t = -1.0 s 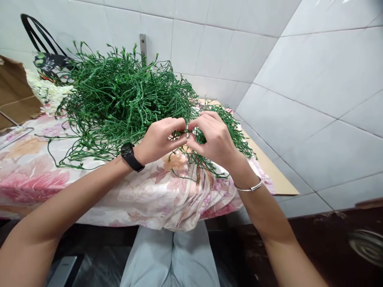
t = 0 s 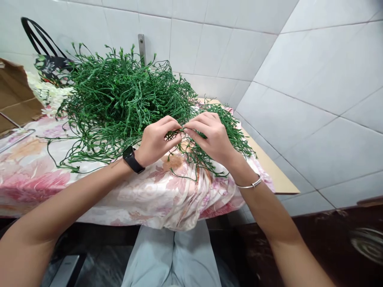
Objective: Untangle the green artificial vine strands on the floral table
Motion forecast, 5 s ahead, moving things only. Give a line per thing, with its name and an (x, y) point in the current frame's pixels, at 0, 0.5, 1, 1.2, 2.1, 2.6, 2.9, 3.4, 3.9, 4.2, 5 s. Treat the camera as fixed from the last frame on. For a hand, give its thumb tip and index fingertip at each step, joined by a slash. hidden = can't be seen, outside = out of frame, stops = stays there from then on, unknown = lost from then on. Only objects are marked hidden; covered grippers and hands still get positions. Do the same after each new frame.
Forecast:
green artificial vine sprig: (181, 136) (178, 143) (176, 149) (177, 151) (176, 151) (176, 146) (177, 149) (177, 146) (168, 148) (170, 143) (181, 102)
left hand: (181, 134)/(181, 131) (178, 137)/(179, 138) (183, 145)/(181, 148) (187, 144)/(180, 152) (180, 147)/(183, 149) (181, 143)/(181, 144) (180, 142)/(181, 142) (180, 136)/(174, 142) (176, 132)/(167, 140) (176, 125)/(175, 134) (185, 95)/(189, 93)
right hand: (187, 130)/(184, 129) (185, 131)/(182, 135) (184, 140)/(187, 147) (185, 141)/(188, 149) (184, 144)/(184, 147) (185, 141)/(185, 143) (184, 141)/(185, 140) (183, 135)/(186, 139) (237, 101)/(233, 116) (251, 92)/(238, 92) (192, 89)/(185, 92)

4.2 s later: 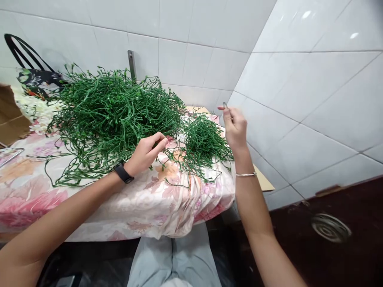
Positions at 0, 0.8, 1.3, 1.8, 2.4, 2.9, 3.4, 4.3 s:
green artificial vine sprig: (163, 155) (171, 121) (171, 132) (172, 134) (173, 132) (170, 128) (171, 134) (168, 137)
left hand: (168, 139)/(167, 146) (173, 117)/(177, 114) (172, 134)/(168, 127) (171, 134)/(172, 129) (169, 130)/(172, 128) (163, 124)/(165, 125) (173, 133)/(172, 127) (170, 132)/(170, 129)
right hand: (228, 109)/(219, 107) (179, 111)/(173, 112) (179, 126)/(174, 124) (177, 128)/(176, 129) (178, 129)/(177, 125) (182, 122)/(178, 121) (180, 126)/(176, 127) (175, 132)/(171, 128)

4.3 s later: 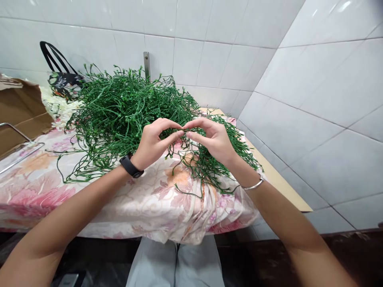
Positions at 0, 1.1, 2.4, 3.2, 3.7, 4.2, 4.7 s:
green artificial vine sprig: (181, 139) (181, 151) (184, 146) (172, 145) (179, 146) (182, 145) (183, 145)
left hand: (183, 133)/(183, 130) (181, 143)/(181, 145) (183, 142)/(174, 149) (178, 128)/(178, 133) (182, 129)/(193, 130) (185, 135)/(188, 133) (185, 138)/(191, 133)
right hand: (189, 134)/(185, 129) (189, 145)/(192, 143) (188, 140)/(191, 146) (210, 117)/(212, 110) (183, 138)/(182, 144) (189, 134)/(187, 138) (185, 142)/(183, 142)

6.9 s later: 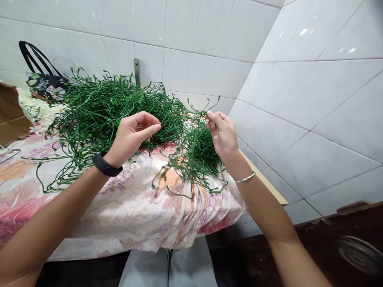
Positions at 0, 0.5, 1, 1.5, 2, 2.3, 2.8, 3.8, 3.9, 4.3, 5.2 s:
green artificial vine sprig: (203, 111) (199, 114) (180, 123) (163, 132) (175, 153) (169, 145) (171, 153) (171, 155) (171, 154) (172, 150) (171, 156)
left hand: (161, 127)/(160, 127) (164, 127)/(169, 130) (164, 122)/(172, 123) (142, 108)/(143, 119) (179, 155)/(179, 153) (171, 141)/(173, 141) (176, 150)/(174, 146) (175, 150)/(179, 144) (173, 150)/(176, 146) (172, 146)/(170, 141) (173, 150)/(166, 149)
right hand: (209, 111)/(211, 121) (210, 110)/(209, 117) (185, 135)/(185, 127) (186, 134)/(183, 132) (183, 138)/(180, 140) (182, 136)/(184, 136) (176, 146)/(177, 143) (177, 146)/(178, 143) (177, 145)/(177, 143) (177, 143)/(178, 138) (173, 143)/(176, 145)

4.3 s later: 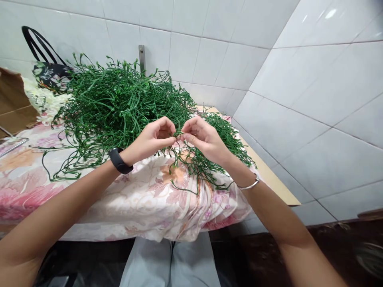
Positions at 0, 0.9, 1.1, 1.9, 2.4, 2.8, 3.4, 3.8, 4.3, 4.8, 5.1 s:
green artificial vine sprig: (178, 143) (177, 150) (177, 153) (164, 154) (172, 156) (173, 148) (183, 146) (150, 140) (178, 136) (176, 140) (177, 140)
left hand: (179, 139)/(176, 133) (179, 143)/(171, 142) (179, 144)/(173, 145) (176, 150)/(162, 154) (182, 147)/(161, 150) (181, 137)/(164, 146) (188, 132)/(177, 142) (166, 120)/(157, 132) (185, 137)/(184, 130) (181, 138)/(180, 116) (182, 143)/(184, 120)
right hand: (184, 135)/(186, 130) (180, 136)/(182, 138) (178, 137)/(186, 149) (181, 146)/(199, 159) (187, 141)/(207, 153) (189, 138)/(192, 145) (191, 124)/(198, 135) (253, 89)/(246, 98) (215, 111)/(214, 107) (194, 129)/(189, 125) (185, 135)/(181, 131)

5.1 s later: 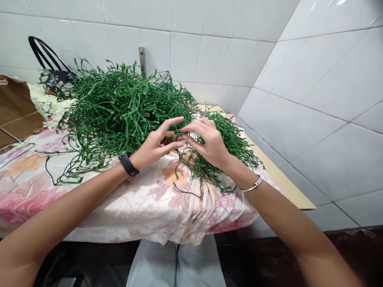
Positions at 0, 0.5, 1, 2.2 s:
green artificial vine sprig: (178, 141) (182, 141) (179, 148) (176, 155)
left hand: (184, 144)/(185, 120) (181, 142)/(182, 134) (180, 147)/(172, 146) (179, 149)/(169, 149)
right hand: (187, 135)/(182, 132) (192, 130)/(188, 132) (179, 151)/(184, 146) (176, 151)/(180, 155)

